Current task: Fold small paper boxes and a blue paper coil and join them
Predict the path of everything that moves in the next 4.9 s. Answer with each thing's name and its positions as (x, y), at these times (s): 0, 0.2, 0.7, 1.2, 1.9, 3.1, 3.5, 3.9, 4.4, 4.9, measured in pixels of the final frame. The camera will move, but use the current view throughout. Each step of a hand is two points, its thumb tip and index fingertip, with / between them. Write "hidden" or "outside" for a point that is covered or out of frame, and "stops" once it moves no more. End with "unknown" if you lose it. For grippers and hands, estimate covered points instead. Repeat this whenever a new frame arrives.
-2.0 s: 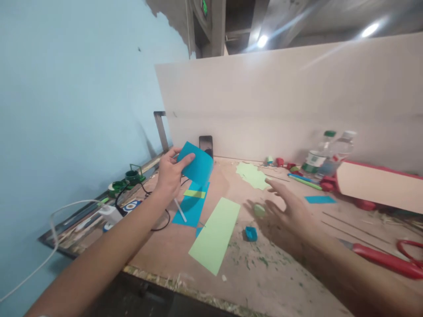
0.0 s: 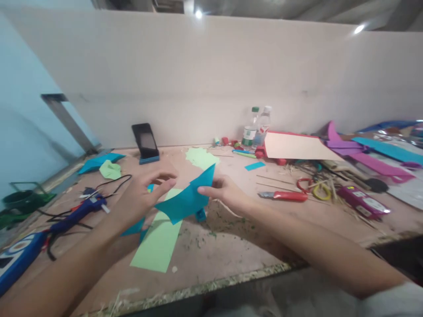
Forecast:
blue paper sheet: (188, 201) (185, 195) (176, 309) (193, 300) (196, 299) (203, 273) (205, 279) (207, 274) (207, 274) (207, 280)
left hand: (180, 181)/(180, 180) (192, 180)/(193, 178) (196, 252)/(188, 263) (197, 260)/(196, 279) (202, 266)/(187, 292) (200, 271)/(196, 283) (207, 270)/(194, 291) (202, 274)/(197, 292) (199, 278)/(193, 301) (199, 282)/(199, 300)
right hand: (196, 190)/(196, 189) (191, 184)/(189, 184) (198, 241)/(198, 244) (199, 257)/(198, 250) (207, 253)/(210, 259) (205, 252)/(208, 256) (205, 258)/(211, 265) (215, 245)/(215, 253) (212, 251)/(214, 257) (218, 243)/(214, 246)

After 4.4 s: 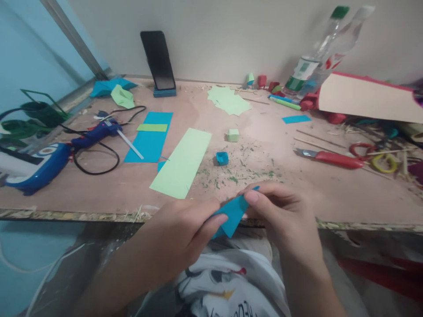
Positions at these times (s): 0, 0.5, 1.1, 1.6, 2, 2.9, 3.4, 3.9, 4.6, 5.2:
blue paper sheet: (233, 214) (232, 219) (228, 223) (218, 225) (211, 236) (204, 228) (205, 219) (208, 213) (220, 247) (220, 240)
left hand: (222, 215)/(213, 231) (221, 218)/(219, 232) (229, 211)/(213, 228) (225, 210)/(206, 225) (222, 205)/(207, 223) (207, 190)/(187, 213) (204, 185)/(186, 207) (203, 185)/(189, 207) (227, 219)/(213, 235) (222, 213)/(212, 231)
right hand: (245, 193)/(245, 200) (252, 187)/(245, 190) (239, 195)/(235, 206) (236, 194)/(233, 206) (232, 200)/(229, 216) (227, 198)/(227, 217) (226, 201)/(230, 221) (232, 199)/(231, 216) (246, 197)/(253, 222) (242, 200)/(234, 211)

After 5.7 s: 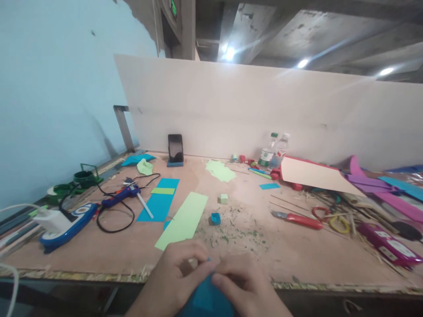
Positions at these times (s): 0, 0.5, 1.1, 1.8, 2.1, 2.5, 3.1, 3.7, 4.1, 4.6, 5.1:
blue paper sheet: (208, 298) (181, 258) (212, 277) (221, 287) (216, 238) (214, 269) (221, 277) (221, 283) (217, 300) (216, 297) (207, 303)
left hand: (214, 258)/(206, 277) (152, 209)/(155, 217) (199, 214)/(196, 226) (192, 247)/(210, 248) (185, 232)/(195, 227) (209, 241)/(203, 236) (201, 242)/(210, 244) (211, 262)/(212, 256) (208, 276)/(217, 267) (206, 268)/(210, 276) (201, 267)/(203, 289)
right hand: (210, 273)/(211, 298) (217, 270)/(221, 296) (226, 259)/(223, 255) (233, 240)/(225, 241) (233, 252)/(227, 284) (231, 250)/(223, 238) (230, 249)/(220, 253) (243, 251)/(233, 250) (230, 276)/(228, 260) (228, 272)/(225, 277) (221, 274)/(220, 293)

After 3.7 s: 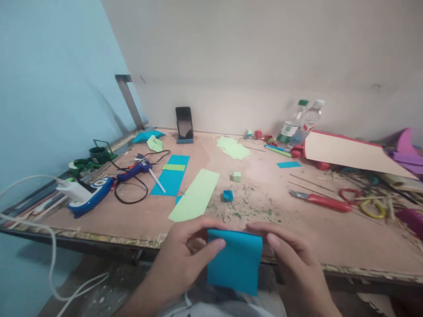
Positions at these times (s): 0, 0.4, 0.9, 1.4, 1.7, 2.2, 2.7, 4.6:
blue paper sheet: (235, 261) (231, 277) (230, 273) (220, 277) (225, 285) (226, 285) (223, 287) (250, 265)
left hand: (224, 240)/(226, 234) (221, 253)/(231, 245) (220, 245)/(223, 252) (215, 244)/(216, 263) (219, 249)/(220, 263) (220, 255)/(220, 273) (213, 253)/(213, 272) (226, 238)/(217, 218)
right hand: (261, 233)/(248, 231) (246, 257)/(243, 240) (243, 251)/(240, 255) (236, 253)/(235, 269) (234, 257)/(233, 277) (232, 263)/(227, 284) (246, 266)/(244, 288) (271, 252)/(262, 232)

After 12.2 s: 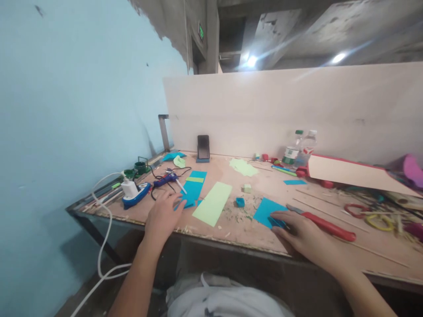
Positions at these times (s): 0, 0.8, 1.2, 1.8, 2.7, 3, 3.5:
blue paper sheet: (270, 212) (263, 204) (257, 208) (267, 219) (267, 224) (272, 228) (276, 279)
left hand: (182, 199)/(182, 197) (257, 234)/(244, 202) (252, 226)/(248, 213) (266, 245)/(261, 228) (250, 229)/(251, 235) (248, 233)/(251, 237) (256, 298)/(257, 278)
right hand: (273, 226)/(268, 220) (280, 199)/(276, 194) (275, 204)/(265, 204) (276, 208)/(272, 206) (282, 215)/(279, 213) (294, 229)/(273, 214) (277, 242)/(274, 259)

